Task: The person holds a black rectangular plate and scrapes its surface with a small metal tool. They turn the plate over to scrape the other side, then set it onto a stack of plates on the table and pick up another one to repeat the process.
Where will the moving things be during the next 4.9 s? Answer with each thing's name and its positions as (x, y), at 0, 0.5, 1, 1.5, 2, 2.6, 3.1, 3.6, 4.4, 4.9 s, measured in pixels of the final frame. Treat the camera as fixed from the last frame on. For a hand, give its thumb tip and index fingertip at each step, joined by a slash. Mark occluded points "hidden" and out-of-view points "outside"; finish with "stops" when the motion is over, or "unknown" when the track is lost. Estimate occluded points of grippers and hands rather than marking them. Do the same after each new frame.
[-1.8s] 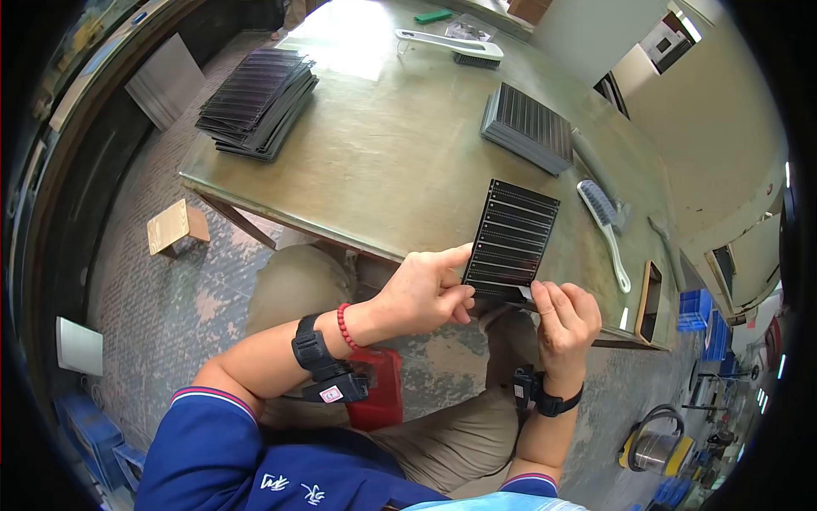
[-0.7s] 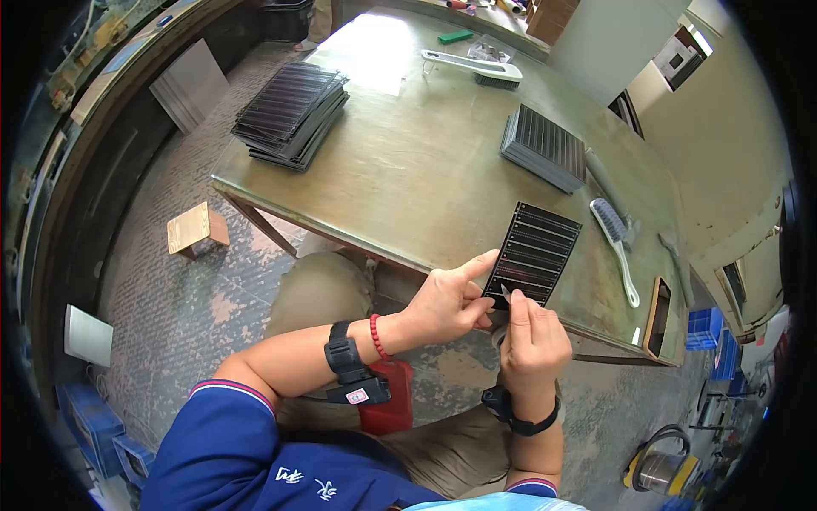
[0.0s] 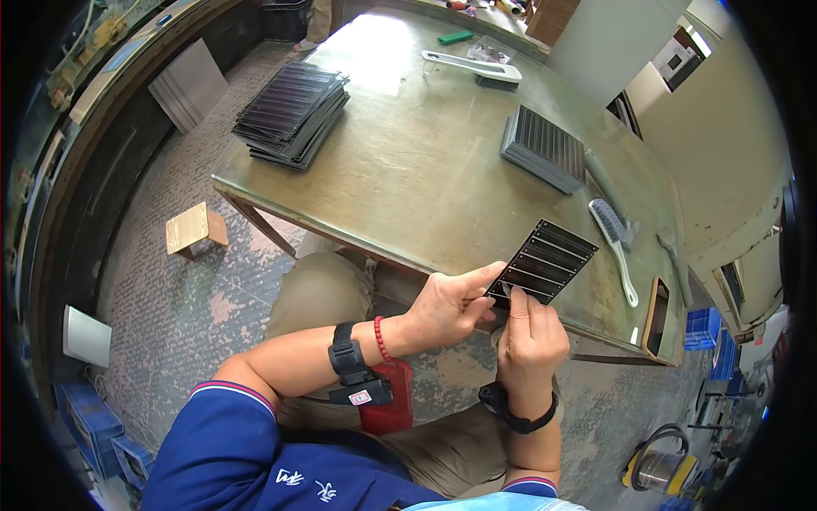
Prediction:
black rectangular slotted plate: (543, 267) (545, 277) (546, 283) (540, 267) (529, 258) (527, 259) (526, 261) (530, 264) (527, 254) (508, 247)
small metal scraper blade: (509, 293) (519, 299) (534, 307) (525, 303) (516, 298) (510, 294) (506, 294) (526, 291) (551, 286) (565, 283)
left hand: (486, 300)/(506, 261) (487, 301)/(507, 269) (486, 299)/(505, 272) (489, 299)/(496, 276) (493, 297)/(500, 266) (494, 297)/(501, 257) (496, 296)/(504, 255) (496, 297)/(504, 259) (497, 287)/(504, 253) (486, 267)/(493, 254)
right hand: (513, 319)/(521, 285) (523, 327)/(532, 292) (537, 331)/(546, 302) (532, 321)/(536, 300) (525, 316)/(529, 293) (521, 316)/(526, 290) (517, 310)/(522, 289) (532, 316)/(538, 288) (555, 302)/(559, 280) (564, 292)/(569, 282)

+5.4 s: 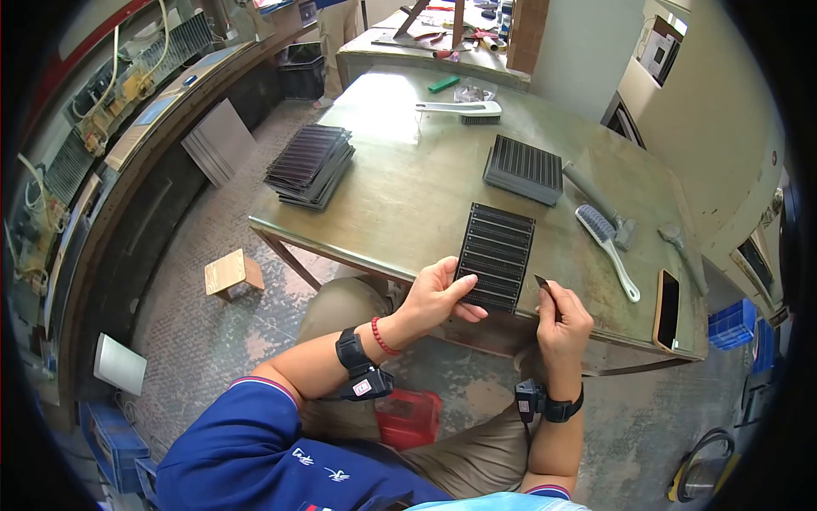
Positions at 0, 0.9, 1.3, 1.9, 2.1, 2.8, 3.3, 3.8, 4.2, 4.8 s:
black rectangular slotted plate: (493, 258) (498, 272) (505, 276) (509, 278) (508, 281) (510, 285) (509, 287) stops
small metal scraper blade: (541, 284) (522, 286) (488, 296) (488, 298) (489, 298) (504, 301) (512, 302) (517, 303) (521, 304) (530, 307)
left hand: (473, 277)/(481, 272) (477, 293)/(483, 286) (478, 300)/(481, 291) (479, 303)/(482, 292) (479, 303)/(479, 295) (481, 303)/(487, 292) (483, 304)/(488, 295) stops
right hand: (545, 293)/(547, 282) (527, 295)/(530, 277) (499, 314)/(500, 288) (498, 316)/(500, 290) (500, 317)/(503, 291) (516, 315)/(516, 296) (520, 323)/(526, 298) (526, 323)/(529, 299) (530, 326)/(533, 301) (537, 325)/(542, 303)

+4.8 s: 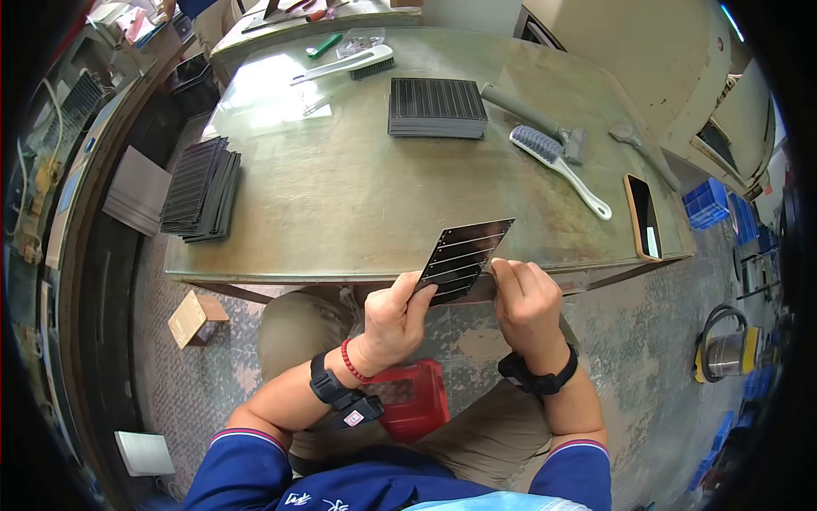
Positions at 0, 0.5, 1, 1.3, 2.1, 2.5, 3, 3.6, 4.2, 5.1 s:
black rectangular slotted plate: (460, 261) (439, 250) (447, 256) (442, 253) (447, 253) (439, 268) (418, 262) (412, 261) (419, 274) (388, 246)
small metal scraper blade: (488, 268) (511, 258) (535, 247) (550, 240) (522, 260) (560, 237) (600, 211) (510, 215) (471, 226) hidden
left hand: (432, 288)/(434, 277) (413, 265)/(428, 257) (418, 276)/(433, 263) (419, 276)/(432, 263) (419, 274)/(433, 264) (414, 269)/(427, 256) (395, 260)/(410, 242) (385, 252)/(400, 240) (398, 259)/(416, 251) (360, 239)/(375, 226)
right hand: (503, 285)/(501, 259) (521, 275)/(521, 262) (483, 270)/(487, 270) (519, 246)/(518, 243) (492, 271)/(485, 270) (485, 282)/(480, 281) (582, 209)/(585, 200) (518, 234)/(506, 216) (483, 238)/(482, 231) (457, 340)/(444, 336)

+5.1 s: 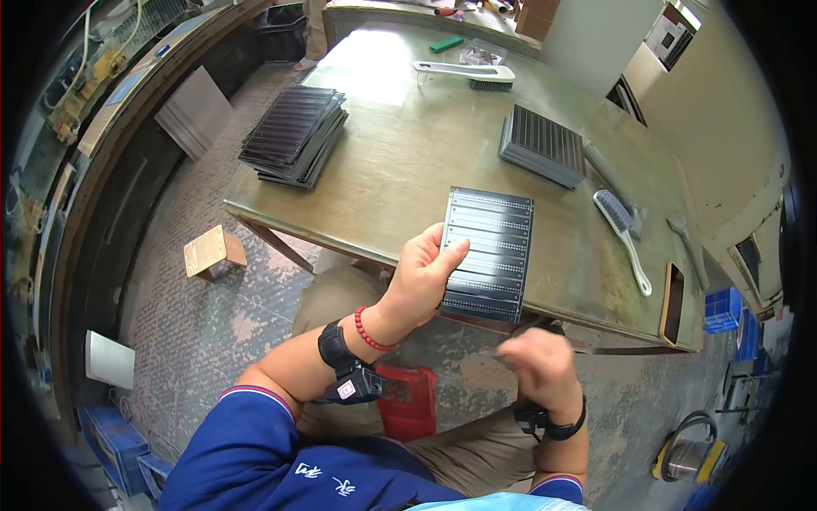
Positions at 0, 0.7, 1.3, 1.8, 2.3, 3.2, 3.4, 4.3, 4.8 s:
black rectangular slotted plate: (486, 255) (508, 273) (512, 308) (517, 297) (520, 288) (526, 283) (527, 286) (516, 292) (517, 294)
small metal scraper blade: hidden (558, 300) (529, 304) (522, 311) (511, 309) (521, 302) (523, 302) (530, 296) (536, 289)
left hand: (464, 241)/(479, 234) (492, 275)/(503, 254) (498, 303)/(504, 267) (499, 309)/(500, 259) (497, 307)/(500, 260) (495, 309)/(507, 271) (495, 311)/(506, 274) stops
right hand: (511, 357)/(505, 350) (539, 305)/(540, 309) (541, 320)/(544, 294) (534, 321)/(538, 303) (523, 327)/(528, 299) (533, 320)/(538, 294) (536, 324)/(539, 296) (541, 310)/(546, 292) (546, 310)/(549, 287)

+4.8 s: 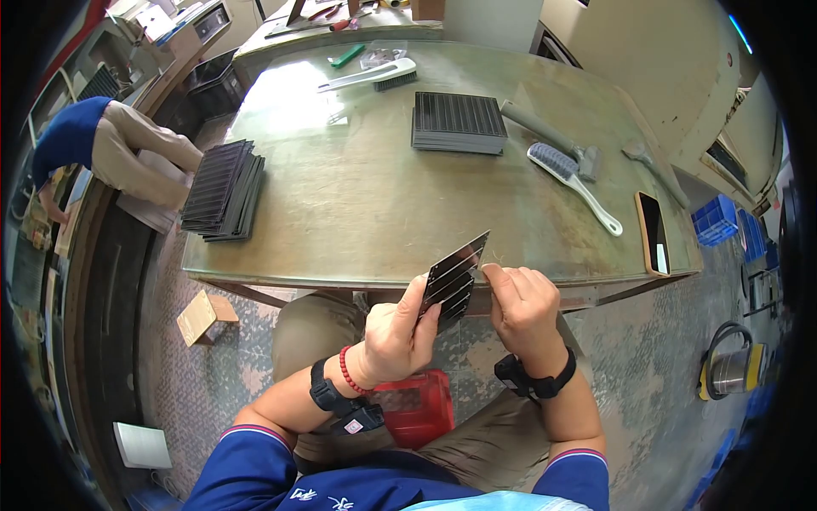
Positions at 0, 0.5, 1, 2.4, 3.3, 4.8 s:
black rectangular slotted plate: (451, 284) (446, 285) (457, 293) (448, 302) (452, 291) (446, 298)
small metal scraper blade: (480, 271) (485, 279) hidden (485, 281) (444, 307) (472, 291)
left hand: (433, 306)/(422, 269) (424, 289)/(408, 246) (436, 288)/(436, 256) (446, 293)/(452, 280) (449, 307)/(451, 287) (441, 303)/(438, 305)
right hand: (498, 289)/(492, 265) (508, 288)/(502, 265) (494, 280)/(501, 284) (490, 284)/(494, 268) (457, 310)/(457, 293) (486, 299)/(485, 285)

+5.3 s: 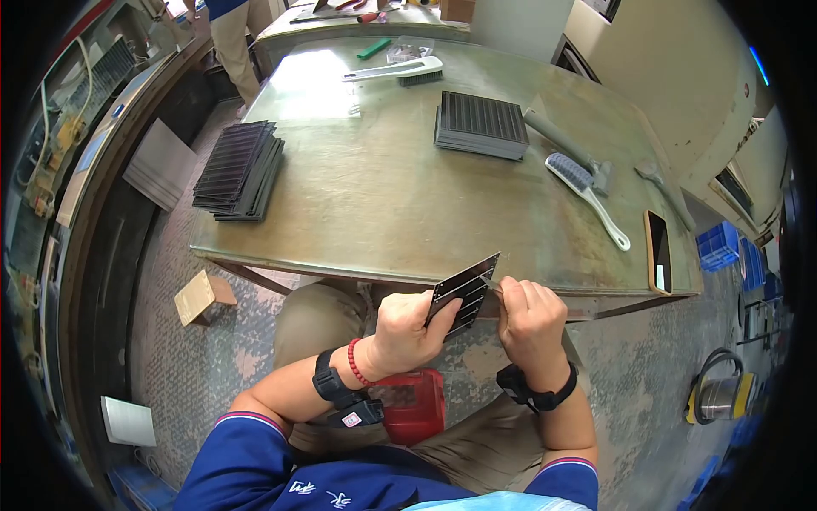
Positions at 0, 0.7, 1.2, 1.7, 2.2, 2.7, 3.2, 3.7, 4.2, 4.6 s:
black rectangular slotted plate: (460, 295) (459, 297) (450, 297) (451, 289) (489, 278) (482, 283) (475, 266) (469, 342) (457, 262) (432, 248)
small metal scraper blade: (493, 287) (501, 281) (519, 277) (533, 276) (547, 275) (534, 278) (533, 274) (539, 298) (550, 265) (510, 269)
left hand: (455, 304)/(455, 298) (454, 304)/(451, 304) (444, 283)/(451, 274) (445, 277)/(451, 265) (393, 248)/(387, 228) (405, 256)/(406, 238) (449, 275)/(441, 238) (461, 335)/(470, 318) (469, 305)/(473, 293) (434, 256)/(448, 265)
right hand: (503, 293)/(507, 283) (511, 287)/(512, 281) (525, 280)/(529, 277) (505, 290)/(509, 291) (523, 282)/(526, 292) (515, 289)/(517, 296) (511, 283)/(511, 290) (512, 316)/(513, 303) (533, 262)/(521, 256) (482, 275)/(482, 265)

